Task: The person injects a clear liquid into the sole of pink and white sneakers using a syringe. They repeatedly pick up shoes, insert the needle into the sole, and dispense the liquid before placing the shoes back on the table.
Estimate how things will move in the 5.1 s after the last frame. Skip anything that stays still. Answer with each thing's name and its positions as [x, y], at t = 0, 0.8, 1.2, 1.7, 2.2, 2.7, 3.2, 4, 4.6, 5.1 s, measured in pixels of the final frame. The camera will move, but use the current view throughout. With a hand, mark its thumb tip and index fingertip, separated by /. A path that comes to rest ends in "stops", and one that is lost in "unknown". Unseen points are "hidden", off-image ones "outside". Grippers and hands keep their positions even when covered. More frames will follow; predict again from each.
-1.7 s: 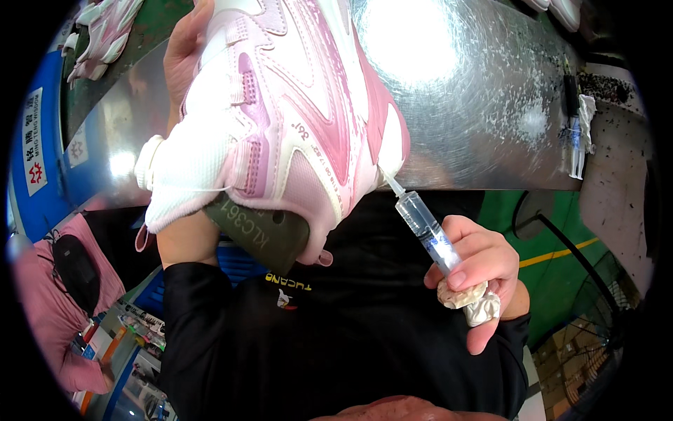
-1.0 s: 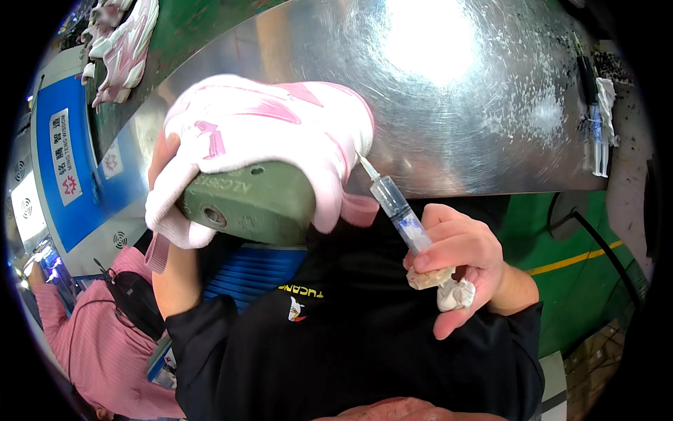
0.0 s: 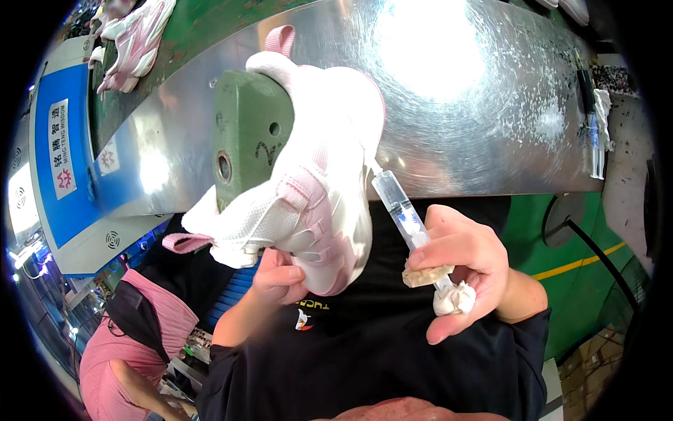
clear syringe with padded plunger: [407, 221] [469, 321] [493, 327] [499, 327] [499, 308] [482, 290] [546, 168] [534, 115] stops
pink and white sneaker: [300, 168] [327, 175] [347, 172] [356, 173] [355, 147] [349, 124] [269, 169] outside stops
pink and white sneaker: [137, 44] [137, 44] [137, 44] [137, 44] [137, 44] [137, 44] [137, 44] [137, 44] [161, 16] [193, 60]
left hand: [299, 272]/[317, 220] [369, 265]/[407, 235] [405, 253]/[441, 224] [431, 235]/[463, 211] [441, 212]/[478, 194] [454, 191]/[493, 169] [285, 260]/[313, 194] outside [159, 29]/[133, 31] [182, 105]/[136, 78]
right hand: [421, 341]/[412, 266] outside/[462, 370] outside/[473, 381] outside/[473, 374] [437, 377]/[461, 347] [429, 335]/[449, 317] [490, 238]/[531, 183] [483, 174]/[516, 127] [479, 171]/[516, 125] [486, 173]/[519, 128]

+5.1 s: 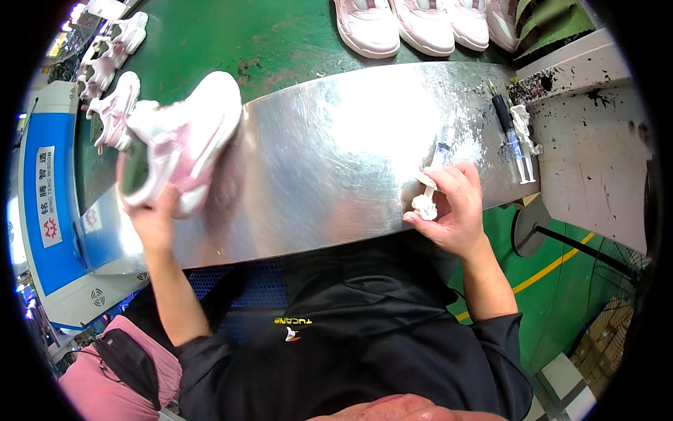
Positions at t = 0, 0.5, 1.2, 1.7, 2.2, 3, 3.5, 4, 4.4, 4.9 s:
clear syringe with padded plunger: [441, 156] [467, 196] [403, 217] [373, 166] [464, 205] [333, 216] [304, 209] [319, 206] [318, 201] [351, 215]
pink and white sneaker: [181, 145] [259, 150] [295, 195] [299, 201] [282, 201] [297, 208] [295, 213] [297, 211] [296, 209] [292, 204]
left hand: [173, 182]/[134, 154] [194, 119]/[201, 112] [217, 184]/[210, 109] [221, 205]/[220, 116] [196, 170]/[208, 125] [225, 224]/[222, 120] [226, 234]/[221, 126] [224, 230]/[225, 119] [219, 224]/[223, 119] [218, 200]/[212, 116]
right hand: [412, 212]/[429, 171] [462, 248]/[473, 187] [526, 372]/[441, 250] [491, 353]/[402, 185] [461, 265]/[472, 211] [519, 410]/[349, 277] [479, 415]/[311, 265] [490, 405]/[335, 264] [479, 393]/[336, 256] [468, 358]/[380, 254]

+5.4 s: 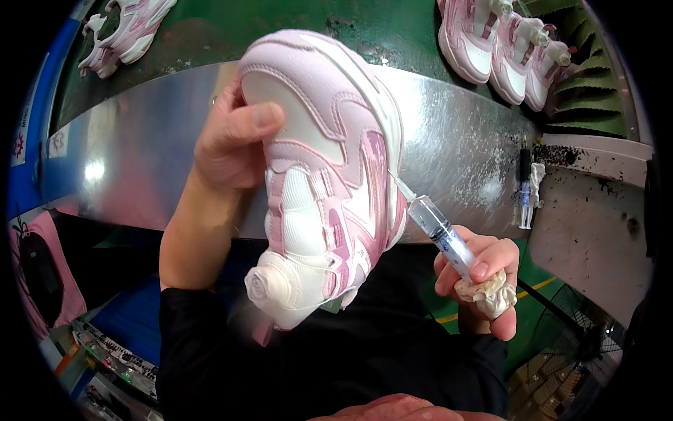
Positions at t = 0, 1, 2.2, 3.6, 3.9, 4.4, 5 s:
clear syringe with padded plunger: [444, 238] [427, 272] [427, 270] [392, 243] [389, 251] [395, 278] [435, 319]
pink and white sneaker: [321, 174] [330, 185] [326, 187] [252, 205] [282, 213] [290, 215] [313, 220]
left hand: [269, 114]/[301, 56] [245, 69]/[285, 59] [248, 57]/[286, 57] [186, 249]/[197, 222] [257, 293]/[261, 245] [305, 311]/[320, 253] [346, 301]/[371, 262]
right hand: [507, 350]/[469, 274] [485, 357]/[449, 302] [480, 350]/[446, 297] [409, 328]/[403, 273] [402, 335]/[398, 281] [419, 368]/[406, 313] [457, 402]/[444, 350]

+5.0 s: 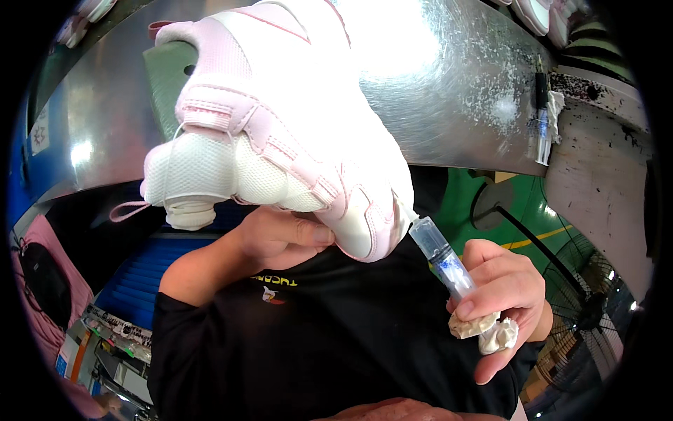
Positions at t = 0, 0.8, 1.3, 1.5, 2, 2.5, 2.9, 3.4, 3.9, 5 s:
clear syringe with padded plunger: [445, 263] [485, 284] [488, 277] [471, 266] [450, 250] [509, 133] [499, 92] [496, 97] [491, 95] [517, 163]
pink and white sneaker: [279, 132] [327, 123] [344, 99] [344, 75] [356, 62] [233, 95] outside outside stops
pink and white sneaker: [95, 8] [95, 8] [95, 8] [95, 8] [95, 8] [95, 8] [95, 8] [95, 8] hidden outside
left hand: [326, 236]/[359, 186] [395, 205]/[427, 177] [416, 180]/[444, 160] [436, 167]/[465, 151] [446, 148]/[472, 136] [208, 216]/[236, 147] outside outside unknown
right hand: [468, 381]/[457, 310] [459, 398]/[479, 336] [436, 372]/[465, 323] [412, 333]/[441, 303] [399, 299]/[424, 280] [452, 195]/[493, 147] [451, 140]/[484, 104] [438, 144]/[479, 106] [438, 138]/[476, 102] [522, 258]/[513, 168]

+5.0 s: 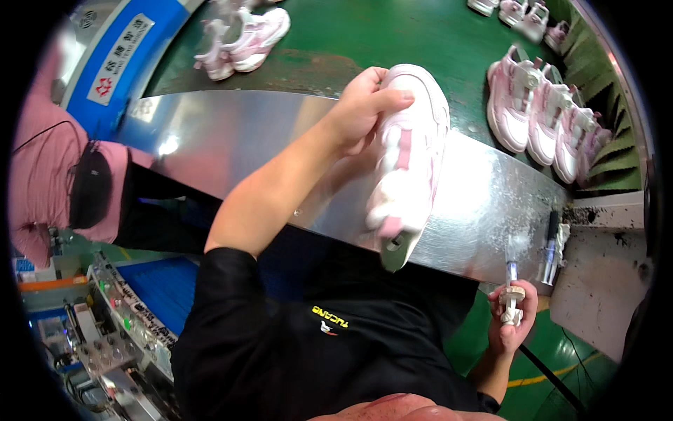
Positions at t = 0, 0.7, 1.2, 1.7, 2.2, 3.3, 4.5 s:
clear syringe with padded plunger: [512, 274] [493, 216] [486, 213] [481, 213] [469, 235] [447, 285] [448, 278]
pink and white sneaker: [408, 163] [403, 204] [401, 204] [396, 201] [386, 194] [360, 203] [356, 199]
left hand: [400, 96]/[408, 85] [384, 179]/[411, 117] [381, 186]/[407, 118] [376, 167]/[397, 111] [366, 137]/[389, 105] [346, 101]/[374, 102] [354, 105]/[369, 116]
right hand: [507, 334]/[513, 279] [588, 308]/[527, 234] [573, 316]/[516, 238] [549, 320]/[511, 234] [516, 337]/[487, 261] [489, 358]/[461, 305] [492, 348]/[464, 297]

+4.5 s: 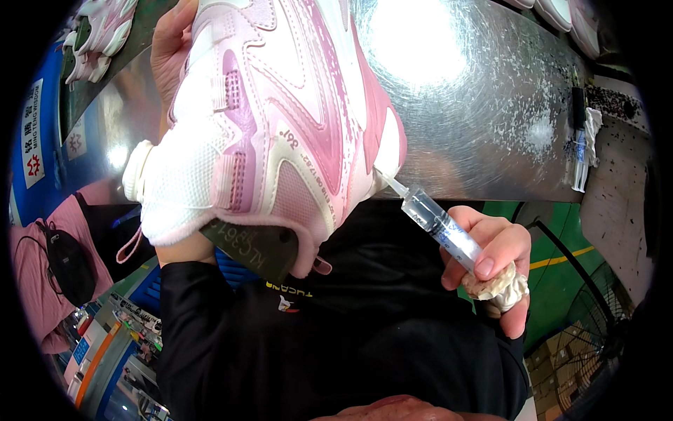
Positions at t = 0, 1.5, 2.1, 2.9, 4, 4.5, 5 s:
clear syringe with padded plunger: [444, 229] [378, 202] [378, 247] [485, 333] [499, 329] [469, 296] [539, 336]
pink and white sneaker: [273, 126] [245, 163] [264, 166] [325, 170] [339, 154] [330, 120] [320, 153]
left hand: [176, 14]/[212, 11] [210, 249]/[221, 197] [283, 280]/[306, 209] [390, 254]/[434, 208] [419, 225]/[455, 200] [434, 201]/[478, 184] [395, 241]/[435, 207]
right hand: [516, 346]/[472, 274] [395, 320]/[388, 247] [404, 369]/[391, 305] outside/[468, 389] [441, 419]/[469, 378] [409, 347]/[431, 333] [427, 389]/[482, 377]

